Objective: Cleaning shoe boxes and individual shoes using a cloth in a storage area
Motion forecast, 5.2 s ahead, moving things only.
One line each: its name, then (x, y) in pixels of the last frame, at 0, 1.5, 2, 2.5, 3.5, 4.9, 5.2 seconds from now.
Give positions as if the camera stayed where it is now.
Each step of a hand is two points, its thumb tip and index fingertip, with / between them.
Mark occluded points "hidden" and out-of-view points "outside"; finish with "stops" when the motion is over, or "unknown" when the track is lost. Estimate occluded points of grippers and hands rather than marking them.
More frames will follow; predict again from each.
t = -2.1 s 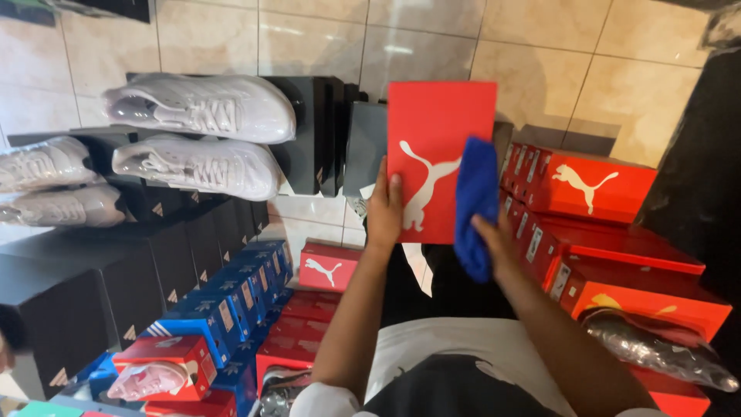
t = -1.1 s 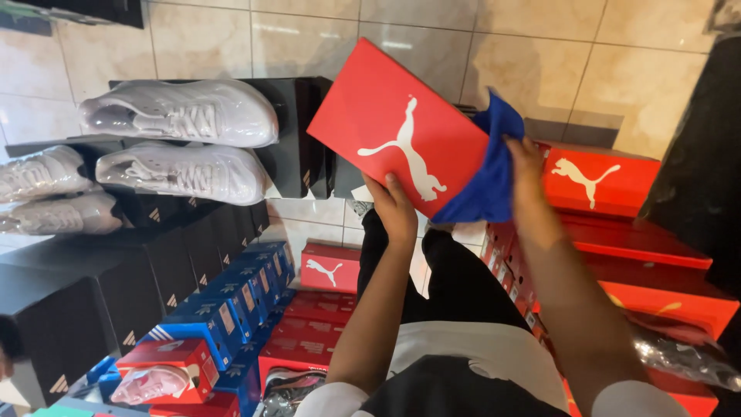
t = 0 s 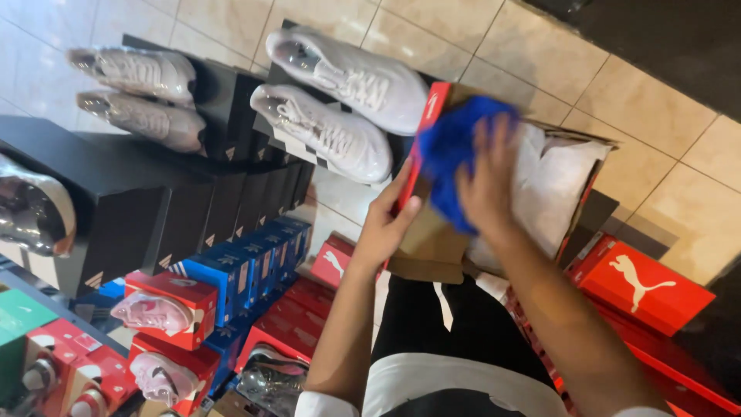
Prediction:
blue cleaning cloth: (454, 151) (446, 218) (632, 333) (678, 186) outside (658, 371) (475, 368)
red Puma shoe box: (504, 191) (510, 192) (568, 198) (562, 203) (706, 309) (673, 309) (673, 309)
left hand: (421, 200)/(413, 162) (440, 205)/(437, 162) (566, 207)/(558, 149) (456, 246)/(444, 234) (672, 280)/(661, 245) (555, 329)/(556, 328) (429, 330)/(431, 326)
right hand: (454, 173)/(470, 132) (458, 225)/(457, 208) (647, 312)/(653, 288) (691, 141)/(686, 102) outside (643, 329)/(626, 319) (442, 341)/(443, 332)

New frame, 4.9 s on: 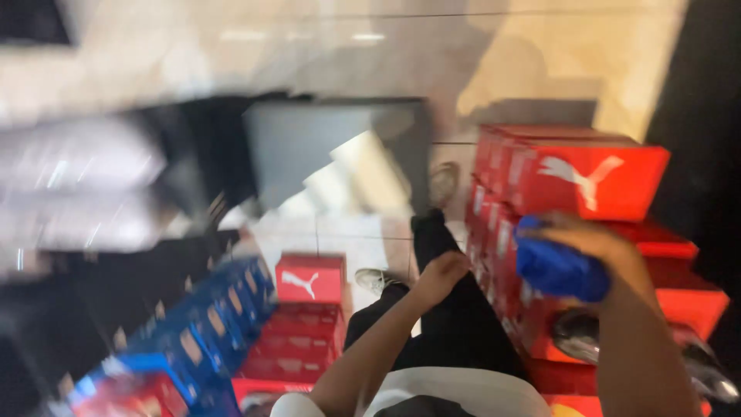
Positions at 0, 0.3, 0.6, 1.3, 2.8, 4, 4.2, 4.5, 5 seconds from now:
blue cleaning cloth: (558, 266) (389, 345) (355, 328) (360, 298) (434, 300) (371, 130) (279, 151) (364, 129) (286, 135)
red Puma shoe box: (310, 279) (310, 279) (310, 279) (307, 280) (320, 236) (299, 176) (337, 171) (326, 177) (321, 170)
left hand: (466, 264)/(469, 261) (370, 315)/(373, 309) (330, 331)/(335, 326) (303, 280)/(281, 286) (252, 236)/(255, 234) (258, 187)/(258, 185) (260, 188)/(259, 188) (258, 183)/(253, 181) (254, 182)/(257, 185)
right hand: (526, 232)/(519, 225) (350, 334)/(359, 321) (324, 334)/(333, 311) (346, 282)/(350, 283) (393, 265)/(430, 209) (347, 103)/(364, 59) (240, 114)/(252, 111) (317, 103)/(346, 113) (246, 107)/(264, 114)

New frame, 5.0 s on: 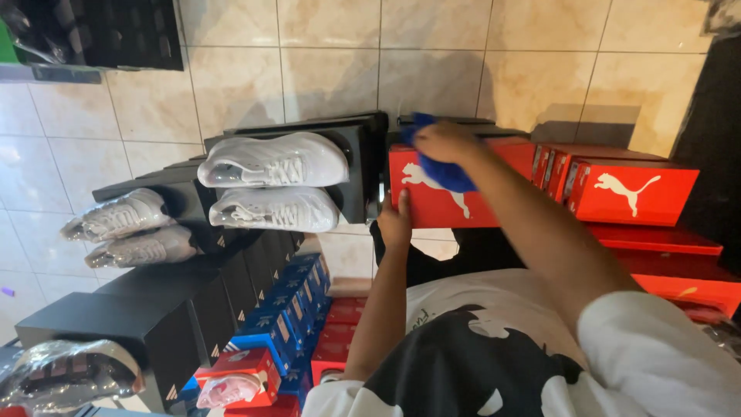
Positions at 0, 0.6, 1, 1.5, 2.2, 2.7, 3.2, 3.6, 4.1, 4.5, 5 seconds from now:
blue cleaning cloth: (438, 160) (457, 181) (426, 188) (513, 182) (530, 143) (519, 150) (492, 208) (528, 198) (479, 220) (489, 231) (561, 222)
red Puma shoe box: (459, 183) (460, 178) (464, 183) (451, 185) (472, 170) (463, 168) (461, 157) (441, 161) (446, 159) (445, 166) (476, 178)
left hand: (404, 190)/(393, 191) (403, 193)/(394, 192) (401, 196)/(394, 195) (405, 192)/(396, 195) (439, 196)/(408, 176) (439, 181)/(420, 168) (434, 181)/(416, 178) (443, 185)/(404, 183) (449, 191)/(410, 184) (448, 194)/(410, 184) (455, 203)/(429, 175)
right hand: (418, 143)/(418, 146) (439, 214)/(432, 187) (408, 202)/(404, 173) (499, 166)/(537, 142) (522, 125)/(545, 111) (507, 130)/(520, 127) (481, 187)/(490, 178) (553, 176)/(549, 173) (498, 199)/(496, 193) (510, 213)/(508, 210) (517, 188)/(514, 171)

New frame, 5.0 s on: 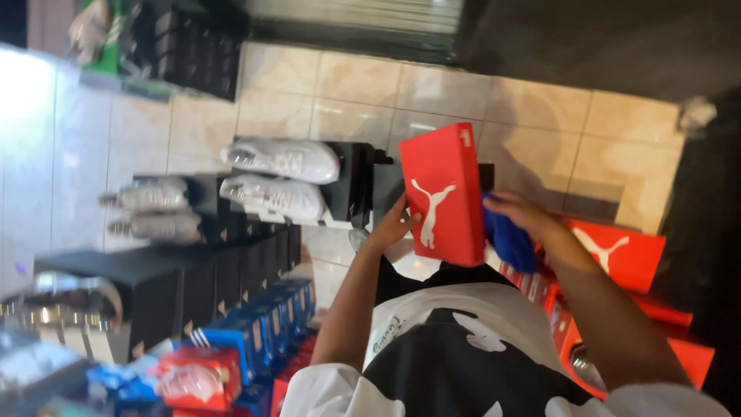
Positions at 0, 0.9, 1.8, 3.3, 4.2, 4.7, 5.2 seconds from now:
blue cleaning cloth: (509, 237) (379, 223) (382, 218) (472, 273) (498, 302) (513, 258) (544, 251)
red Puma shoe box: (443, 195) (389, 198) (393, 191) (440, 197) (642, 273) (636, 269) (648, 265)
left hand: (422, 211)/(407, 189) (335, 211)/(330, 193) (333, 205)/(328, 187) (425, 203)/(406, 195) (616, 256)/(600, 235) (622, 248)/(606, 233) (623, 245)/(607, 231)
right hand: (472, 200)/(475, 193) (370, 220)/(371, 203) (377, 214)/(373, 197) (450, 230)/(467, 220) (528, 268)/(522, 275) (541, 265)/(533, 258) (575, 267)/(568, 253)

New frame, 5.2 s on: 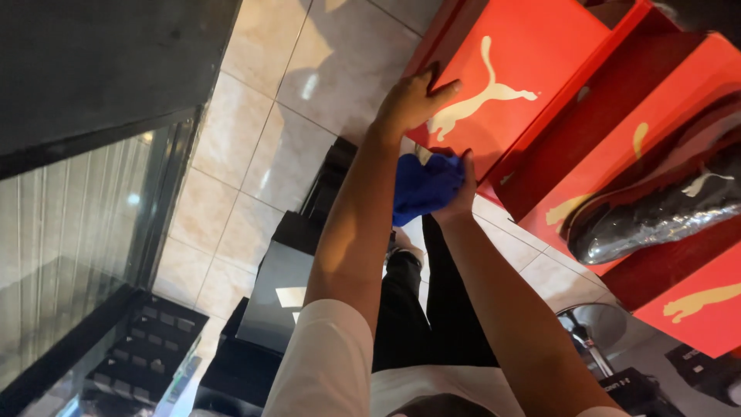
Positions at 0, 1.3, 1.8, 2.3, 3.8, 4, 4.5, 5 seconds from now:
blue cleaning cloth: (425, 188) (362, 353) (334, 351) (348, 365) (459, 416) (455, 415) outside outside
red Puma shoe box: (504, 79) (458, 127) (458, 127) hidden hidden hidden hidden hidden
left hand: (460, 85)/(440, 72) (372, 402)/(336, 374) (346, 365)/(310, 349) (352, 379)/(329, 362) outside outside outside outside
right hand: (470, 152)/(444, 153) (362, 305)/(373, 316) (341, 312)/(289, 304) (361, 304)/(326, 288) outside/(458, 410) outside/(455, 404) outside outside

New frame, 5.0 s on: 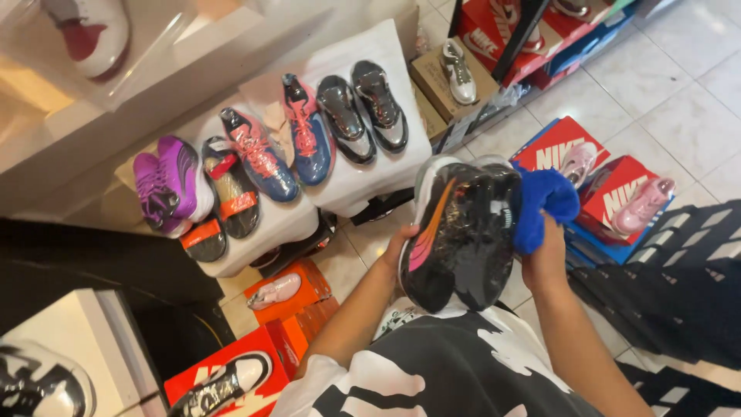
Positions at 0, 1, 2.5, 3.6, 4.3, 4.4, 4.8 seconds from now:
blue cleaning cloth: (544, 206) (536, 146) (456, 230) (517, 194) (495, 267) (502, 267) (545, 198)
plastic-wrapped pair of black sneakers with orange-pink stripe: (463, 234) (513, 221) (488, 162) (515, 221) (475, 200) (473, 203) (515, 203)
left hand: (423, 226)/(430, 237) (474, 230)/(471, 197) (420, 217)/(451, 197) (447, 192)/(480, 158) (465, 168)/(483, 141) (464, 169)/(480, 142) (442, 182)/(443, 161)
right hand: (529, 220)/(539, 202) (518, 166)/(549, 105) (465, 272)/(444, 227) (496, 190)/(501, 163) (520, 287)/(475, 255) (536, 280)/(494, 263) (527, 228)/(503, 174)

